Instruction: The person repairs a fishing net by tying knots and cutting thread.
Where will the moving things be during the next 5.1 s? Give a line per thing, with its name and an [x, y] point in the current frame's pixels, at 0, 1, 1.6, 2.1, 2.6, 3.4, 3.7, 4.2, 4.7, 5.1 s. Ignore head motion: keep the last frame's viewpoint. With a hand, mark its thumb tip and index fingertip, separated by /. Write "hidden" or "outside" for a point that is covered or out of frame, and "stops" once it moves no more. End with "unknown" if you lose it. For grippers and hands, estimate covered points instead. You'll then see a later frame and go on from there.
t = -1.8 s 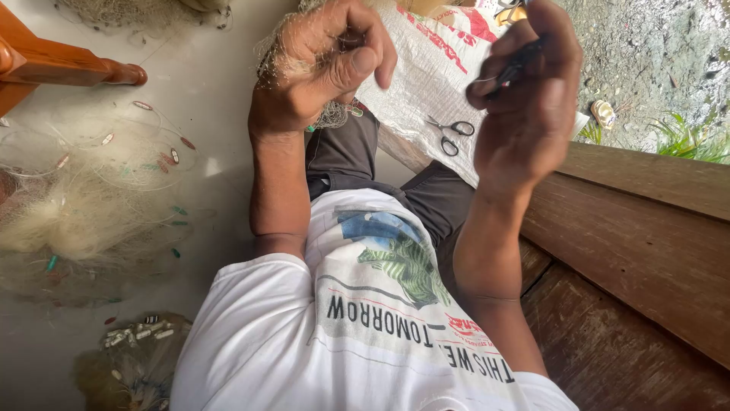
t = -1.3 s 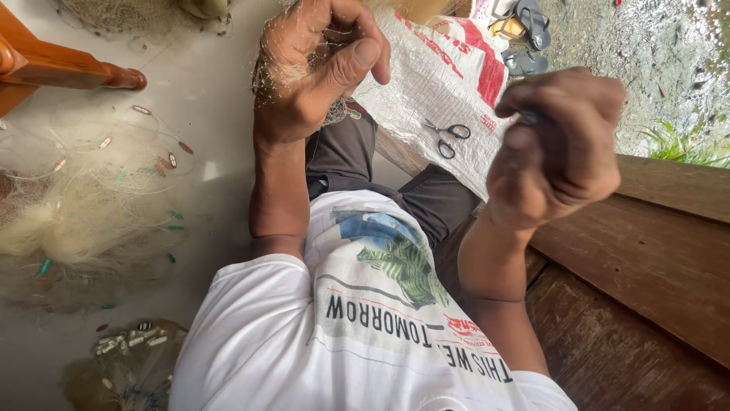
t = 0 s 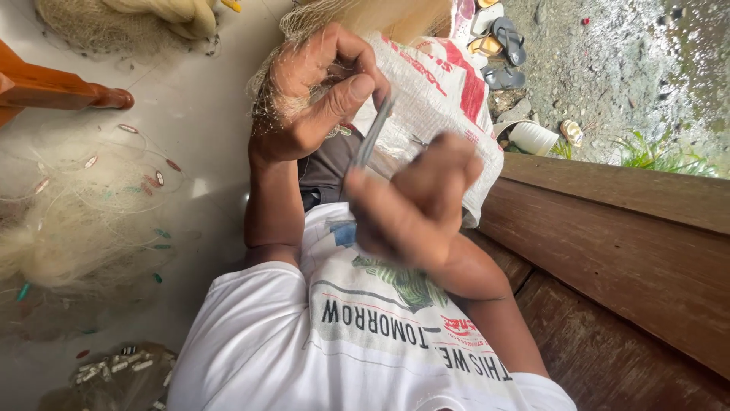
black netting needle: [372, 135] hidden [438, 52] [581, 3] [508, 32] [435, 62] [426, 54] [427, 57] [451, 66] [648, 43]
fine beige fishing net: [292, 69] [264, 67] [263, 67] [283, 67] [291, 56] [275, 72] [275, 72] [274, 70] [282, 70] [275, 67]
left hand: [371, 77]/[368, 80] [341, 64]/[344, 64] [346, 65]/[352, 63] [365, 86]/[359, 71] [379, 33]/[375, 23] [371, 27]/[366, 38] [372, 27]/[368, 37] [372, 29]/[368, 45] [388, 41]/[377, 54] [352, 25]/[368, 45]
right hand: [368, 209]/[370, 175] outside [415, 60]/[411, 55] outside [458, 12]/outside [431, 60]/[425, 53] [424, 54]/[421, 45] [413, 62]/[421, 41] [461, 73]/[439, 45] [692, 50]/[661, 22]

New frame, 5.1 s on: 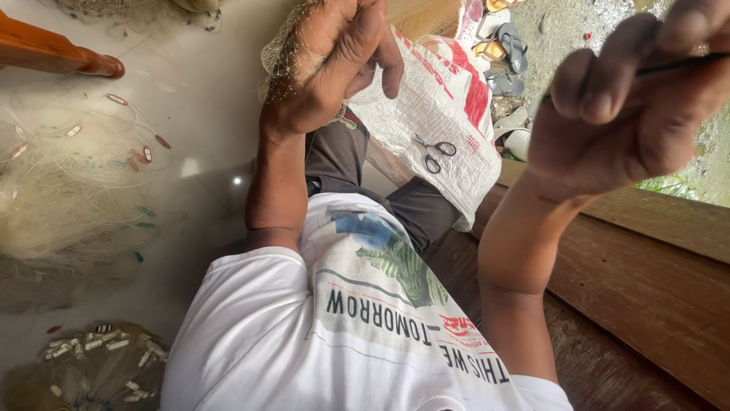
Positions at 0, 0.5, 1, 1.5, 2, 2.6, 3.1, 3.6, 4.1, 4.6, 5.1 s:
black netting needle: [673, 66] [499, 81] [573, 50] [596, 32] [610, 16] [649, 36] [589, 88] [547, 67] [557, 108] [508, 158] [405, 145]
fine beige fishing net: [291, 51] [294, 53] [289, 57] [286, 58] [282, 67] [296, 68] [351, 9] outside outside outside [433, 14]
left hand: [378, 15]/[388, 38] [401, 38]/[352, 45] [385, 52]/[373, 83] [391, 54]/[392, 50] [393, 71]/[388, 61] [401, 74]/[398, 64] [447, 22]/[442, 18] [396, 52]/[396, 38] [408, 83]/[406, 74] [396, 89]/[388, 87] [372, 76]/[377, 107]
right hand: [716, 78]/[690, 46] [468, 77]/[475, 79] [534, 58]/[527, 67] [558, 53]/[544, 56] [573, 36]/[559, 48] [606, 51]/[603, 69] [562, 96]/[554, 106] [521, 76]/[517, 77] [535, 117]/[523, 116] [485, 160]/[465, 154] [392, 142]/[403, 91]

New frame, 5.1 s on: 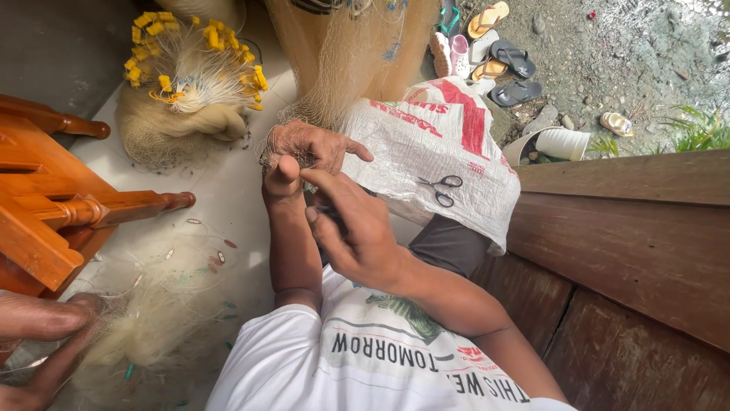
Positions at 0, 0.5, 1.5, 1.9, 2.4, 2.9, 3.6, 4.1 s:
black netting needle: [323, 205] [329, 198] [350, 144] [345, 148] [330, 156] [362, 203] [337, 145] [335, 152]
fine beige fishing net: [324, 105] [321, 101] [295, 103] [280, 105] [293, 101] [280, 105] [274, 108] [270, 109]
left hand: [283, 166]/[320, 178] [307, 143]/[310, 164] [295, 146]/[297, 173] [284, 149]/[290, 173] [306, 152]/[307, 168] [282, 147]/[292, 171] [277, 146]/[287, 170] [279, 147]/[285, 171]
right hand: [312, 206]/[303, 169] [330, 206]/[328, 167] [367, 147]/[348, 132] [367, 146]/[358, 140] [343, 166]/[342, 148] [345, 236]/[359, 232] [345, 145]/[330, 139] [339, 158]/[338, 139]

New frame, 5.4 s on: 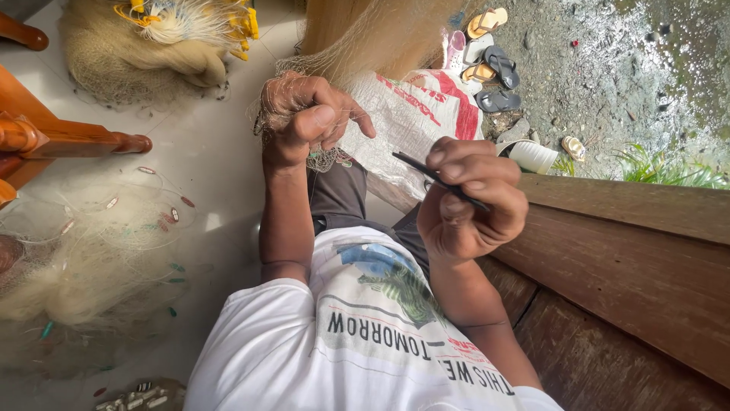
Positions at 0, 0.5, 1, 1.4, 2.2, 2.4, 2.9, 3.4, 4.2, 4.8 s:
black netting needle: [440, 182] [373, 139] [369, 128] [359, 134] [378, 132] [460, 160] [467, 143] [495, 171] [448, 179] [507, 151]
fine beige fishing net: [319, 64] [316, 64] [312, 67] [310, 68] [355, 73] [365, 74] [335, 64] [322, 64] [316, 65] [309, 70]
left hand: [332, 110]/[325, 126] [331, 111]/[327, 129] [338, 115]/[334, 135] [340, 119]/[335, 140] [325, 116]/[319, 142] [347, 111]/[354, 128] [337, 113]/[330, 139] [324, 112]/[318, 134] [320, 113]/[313, 135] [320, 129]/[312, 149]
right hand: [458, 199]/[469, 191] [370, 145]/[378, 132] [363, 131]/[371, 123] [353, 137]/[361, 129] [386, 147]/[388, 122] [484, 174]/[473, 156] [470, 145]/[460, 137] [500, 173]/[489, 163] [422, 174]/[419, 176] [493, 171]/[483, 171]

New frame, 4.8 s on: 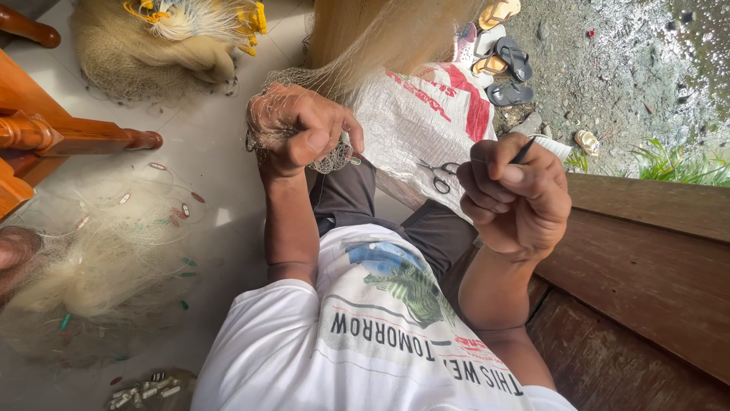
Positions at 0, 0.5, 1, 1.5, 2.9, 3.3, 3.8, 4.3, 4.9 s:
black netting needle: [519, 155] [530, 188] [530, 138] [537, 99] [406, 73] [398, 76] [408, 83] [395, 81] [404, 106]
fine beige fishing net: [317, 73] [316, 63] [340, 65] [364, 62] [294, 90] stops
left hand: [328, 133]/[320, 153] [318, 116]/[320, 143] [318, 41]/[326, 66] [349, 45]/[403, 39] [355, 103]/[356, 108] [365, 107]/[365, 108] [364, 106]/[361, 103] [367, 111]/[365, 106] [372, 118]/[371, 116]
right hand: [504, 175]/[494, 175] [499, 205]/[491, 205] [501, 150]/[496, 154] [510, 114]/[505, 117] [411, 71]/[404, 74] [410, 77]/[402, 76] [421, 78]/[426, 84] [407, 77]/[412, 80] [429, 122]/[405, 90]

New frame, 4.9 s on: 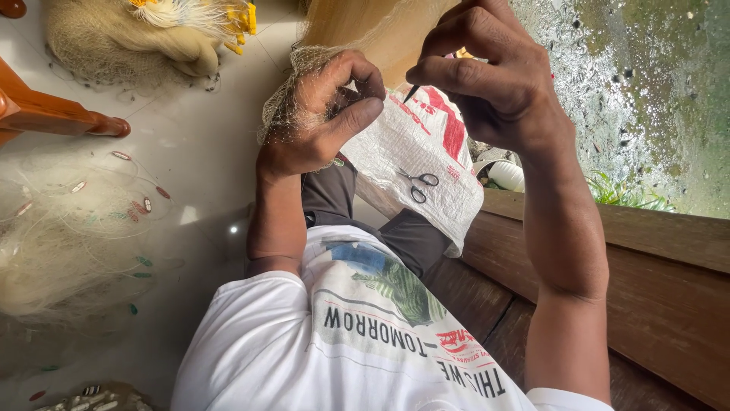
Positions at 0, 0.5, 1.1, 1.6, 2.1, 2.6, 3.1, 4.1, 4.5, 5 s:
black netting needle: [413, 90] [404, 100] [324, 215] [371, 149] [417, 84] [466, 107] [526, 180] [438, 168] [431, 166] [419, 178]
fine beige fishing net: [303, 66] [305, 61] [312, 57] [322, 57] [320, 58] [308, 57] [299, 60] [296, 65] [290, 67] [312, 69]
left hand: [379, 102]/[376, 101] [378, 103]/[382, 96] [364, 94]/[365, 97] [390, 101]/[361, 102] [391, 102]/[368, 104] [380, 94]/[355, 94] [368, 80]/[345, 81] [372, 107]/[353, 105] [366, 110]/[353, 110] [373, 125]/[354, 118]
right hand: [437, 104]/[413, 78] [404, 102]/[394, 92] [327, 270]/[326, 278] [332, 289]/[324, 271] [419, 87]/[413, 72] [463, 123]/[468, 81] [544, 182]/[540, 181] [412, 160]/[411, 156] [411, 158]/[411, 162] [400, 170]/[397, 168]

